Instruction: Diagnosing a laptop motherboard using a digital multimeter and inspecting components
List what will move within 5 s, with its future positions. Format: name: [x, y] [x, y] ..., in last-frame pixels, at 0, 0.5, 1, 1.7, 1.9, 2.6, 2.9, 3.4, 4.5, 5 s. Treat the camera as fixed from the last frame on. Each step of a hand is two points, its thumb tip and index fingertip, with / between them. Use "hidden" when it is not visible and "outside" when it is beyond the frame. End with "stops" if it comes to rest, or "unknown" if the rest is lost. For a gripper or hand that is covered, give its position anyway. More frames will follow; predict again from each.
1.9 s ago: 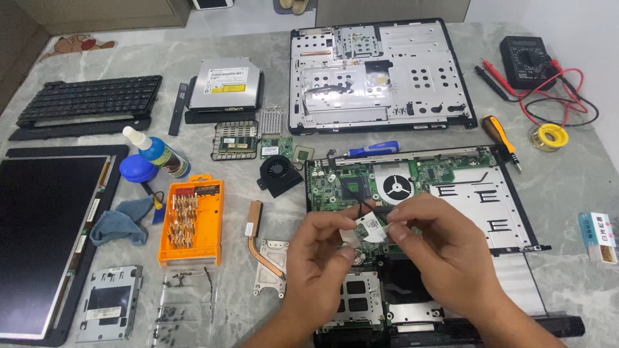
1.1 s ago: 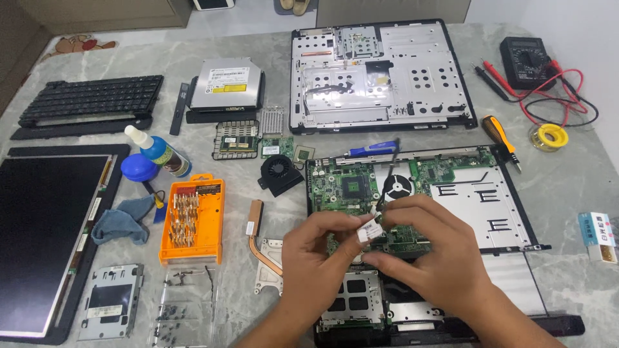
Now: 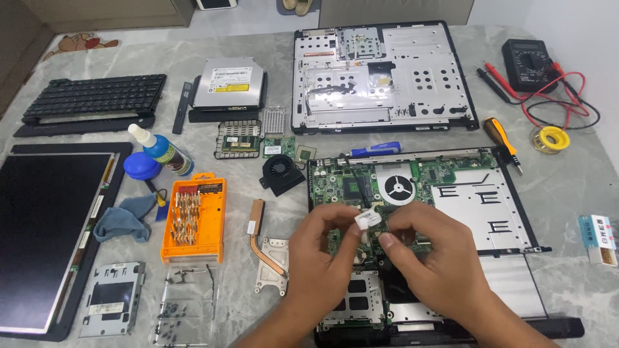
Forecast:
small green circuit board with white tape and cable: [368, 219] [361, 219] [353, 213] [375, 227] [371, 228] [373, 231] [373, 236] [373, 237] [402, 226] [386, 226]
left hand: [357, 224]/[358, 215] [357, 227]/[350, 207] [355, 223]/[341, 205] [364, 243]/[366, 208] [376, 241]/[376, 201] [356, 234]/[372, 216] [380, 258]/[366, 223] [386, 256]/[367, 223] [361, 253]/[352, 232] [376, 243]/[368, 205]
right hand: [385, 235]/[392, 239] [371, 246]/[372, 212] [372, 250]/[370, 220] [384, 242]/[405, 219] [384, 244]/[401, 222] [395, 242]/[416, 231] [398, 242]/[409, 228] [388, 241]/[395, 232] [413, 232]/[447, 219] [400, 236]/[417, 215]

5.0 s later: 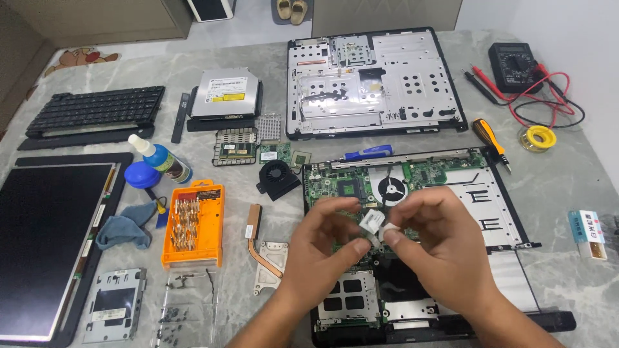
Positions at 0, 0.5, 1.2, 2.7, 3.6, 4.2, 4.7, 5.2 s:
small green circuit board with white tape and cable: [375, 224] [360, 216] [371, 227] [361, 224] [354, 228] [387, 247] [430, 277] [455, 344]
left hand: [366, 241]/[358, 205] [340, 219]/[339, 212] [358, 233]/[362, 222] [341, 223]/[341, 215] [339, 227]/[326, 203] [374, 265]/[364, 233] [419, 318]/[397, 261] outside
right hand: [389, 234]/[403, 213] [391, 223]/[402, 211] [367, 241]/[368, 212] [370, 247]/[380, 217] [374, 237]/[372, 217] [405, 253]/[411, 229] [469, 298]/[466, 257] [453, 309]/[503, 323]

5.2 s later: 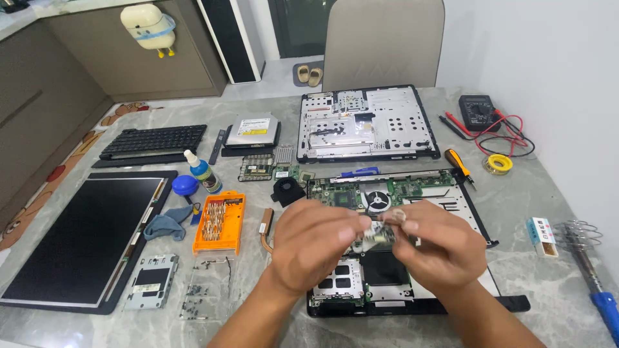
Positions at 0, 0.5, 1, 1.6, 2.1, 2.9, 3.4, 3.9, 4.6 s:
small green circuit board with white tape and cable: [378, 230] [377, 237] [369, 236] [366, 236] [371, 230] [359, 214] [354, 214] [335, 196] [325, 197]
left hand: [357, 231]/[351, 232] [338, 239]/[329, 257] [328, 238]/[329, 244] [341, 227]/[333, 238] [339, 234]/[330, 243] [355, 218]/[348, 196] [353, 218]/[344, 193] [330, 207]/[322, 184] [323, 206]/[315, 190]
right hand: [390, 233]/[409, 225] [387, 244]/[402, 231] [380, 237]/[382, 216] [378, 228]/[393, 224] [378, 232]/[393, 224] [380, 199]/[386, 190] [380, 194]/[387, 183] [431, 187]/[436, 181] [429, 312]/[427, 293]

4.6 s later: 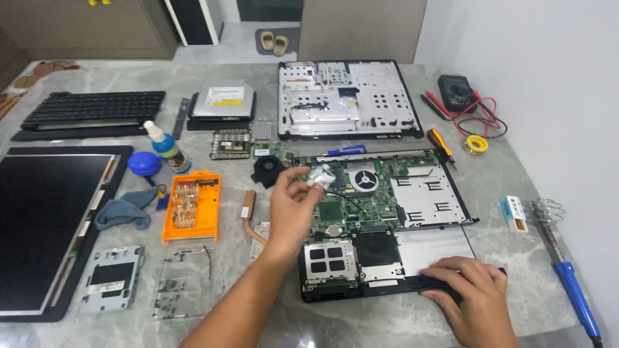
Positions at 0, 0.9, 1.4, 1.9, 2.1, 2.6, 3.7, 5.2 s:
small green circuit board with white tape and cable: [321, 178] [320, 170] [314, 171] [316, 165] [346, 180] [361, 203] [350, 209] [357, 225]
blue-handled screwdriver: [343, 151] [343, 151] [332, 144] [327, 141] [325, 134] [254, 149] [216, 153] [229, 205]
laptop base with green motherboard: [385, 222] [382, 208] stops
left hand: [320, 188]/[309, 170] [307, 181]/[295, 160] [297, 176]/[285, 157] [297, 172]/[292, 161] [317, 180]/[321, 175] [336, 219]/[346, 199] [308, 231]/[331, 190] [324, 238]/[353, 196]
right hand: [425, 291]/[423, 273] [365, 149]/[364, 143] [349, 141]/[348, 138] [343, 141]/[341, 137] [343, 127]/[341, 121] [269, 140]/[267, 135] [230, 154]/[225, 145] [228, 172]/[222, 170]

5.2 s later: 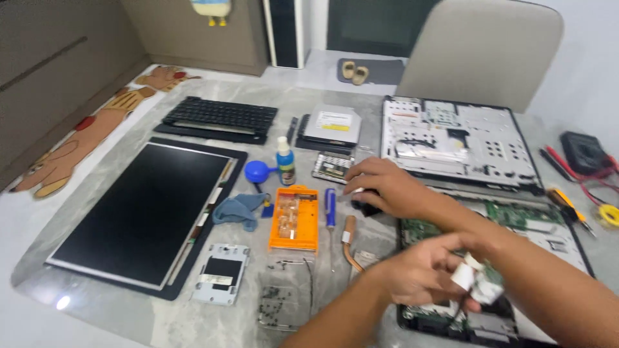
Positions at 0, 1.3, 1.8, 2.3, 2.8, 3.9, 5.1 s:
small green circuit board with white tape and cable: [479, 280] outside outside outside outside outside hidden
laptop base with green motherboard: [498, 268] [498, 268] [498, 268] [493, 270] [486, 263] [484, 270] [466, 262]
small square green processor chip: hidden hidden hidden hidden hidden [410, 192] [360, 194]
left hand: [460, 289]/[490, 250] outside outside outside/[425, 345] outside/[420, 344] [396, 221]/[393, 201] [357, 206]/[356, 191]
right hand: [352, 197]/[345, 193] outside outside outside outside outside outside/[555, 341]

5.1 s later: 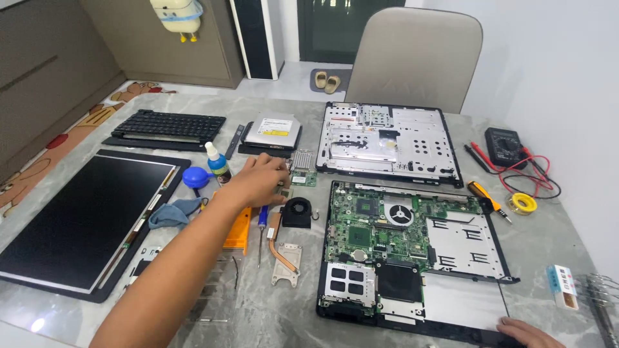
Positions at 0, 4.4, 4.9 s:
black digital multimeter with test leads: [505, 146] [529, 85] outside
left hand: [285, 203]/[285, 189] outside/[353, 338] outside
right hand: outside/[493, 325] [537, 155]/[587, 40] outside

